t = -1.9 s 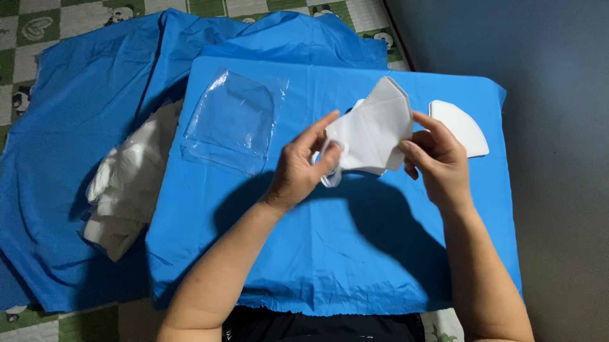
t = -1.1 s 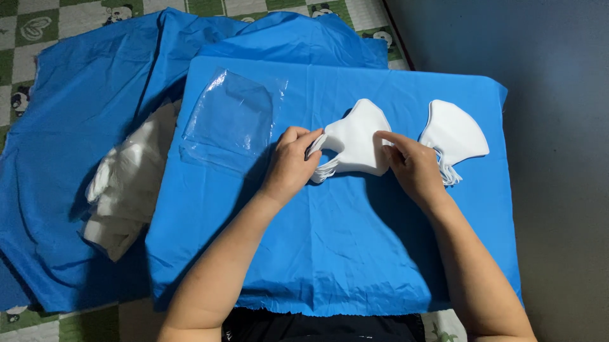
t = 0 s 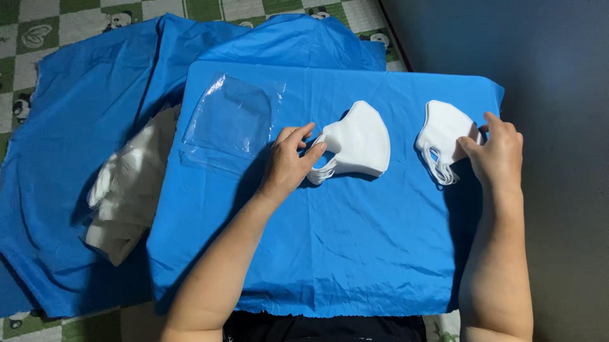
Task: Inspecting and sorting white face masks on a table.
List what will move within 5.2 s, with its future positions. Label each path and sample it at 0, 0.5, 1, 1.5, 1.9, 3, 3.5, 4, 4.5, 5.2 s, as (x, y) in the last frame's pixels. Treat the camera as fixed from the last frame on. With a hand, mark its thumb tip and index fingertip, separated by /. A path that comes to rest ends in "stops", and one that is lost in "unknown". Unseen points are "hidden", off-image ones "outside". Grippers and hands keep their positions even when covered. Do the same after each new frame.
white face mask: (449, 130) (450, 128) (457, 114) (369, 128) (364, 130) (360, 139) (360, 139) (360, 139) hidden hidden
white face mask: hidden hidden (450, 133) (450, 133) (450, 133) (450, 133) (448, 128) (443, 120) (369, 126) (359, 138)
left hand: (322, 145)/(313, 124) (319, 145)/(312, 124) (319, 143)/(312, 120) (337, 157)/(329, 114) (316, 145)/(317, 119) (322, 144)/(313, 120) (322, 142)/(314, 119) (325, 146)/(318, 117) (323, 144)/(317, 110) (325, 156)/(322, 126)
right hand: (463, 140)/(488, 113) (461, 139)/(473, 118) (481, 121)/(481, 119) (398, 147)/(400, 126) (392, 144)/(398, 116) (456, 140)/(477, 113) (455, 140)/(475, 115) (474, 130)/(477, 123) (401, 142)/(407, 113) (389, 149)/(383, 129)

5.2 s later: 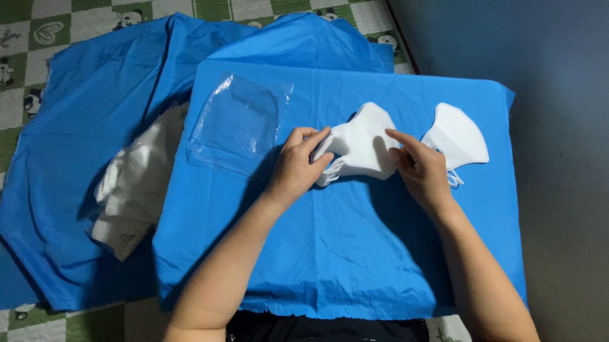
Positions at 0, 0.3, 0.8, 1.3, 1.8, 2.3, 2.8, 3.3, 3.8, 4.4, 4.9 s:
white face mask: (456, 135) (456, 135) (456, 135) (456, 135) (454, 125) (372, 131) (367, 138) stops
white face mask: hidden hidden hidden hidden (458, 138) (458, 138) (458, 138) (458, 138) (458, 138) (454, 133) (457, 120)
left hand: (331, 156)/(329, 127) (319, 157)/(327, 132) (329, 151)/(319, 123) (326, 144)/(319, 120) (332, 144)/(325, 116) (327, 145)/(321, 113) (325, 153)/(325, 127) (320, 153)/(323, 133) (326, 143)/(320, 119) (328, 143)/(326, 120) (336, 149)/(330, 124)
right hand: (395, 151)/(390, 131) (393, 153)/(385, 138) (459, 133)/(464, 112) (462, 147)/(487, 116) (484, 131)/(486, 125) (401, 146)/(411, 117) (394, 147)/(389, 129) (392, 151)/(383, 141) (466, 142)/(483, 114) (461, 145)/(478, 131) (483, 133)/(479, 120)

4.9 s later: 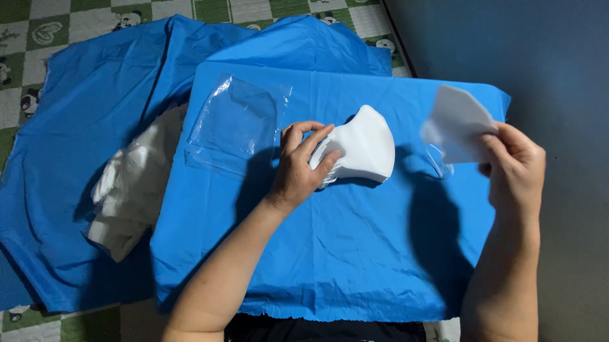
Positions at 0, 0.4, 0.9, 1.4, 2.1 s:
white face mask: (460, 124) (375, 134) (367, 136) (365, 143) (365, 143)
left hand: (337, 152)/(332, 127) (343, 161)/(337, 119) (321, 144)/(326, 121) (336, 146)/(323, 119) (367, 135)/(345, 121)
right hand: (483, 137)/(479, 124) (402, 152)/(408, 121) (388, 150)/(385, 134) (386, 147)/(406, 120) (379, 154)/(404, 124)

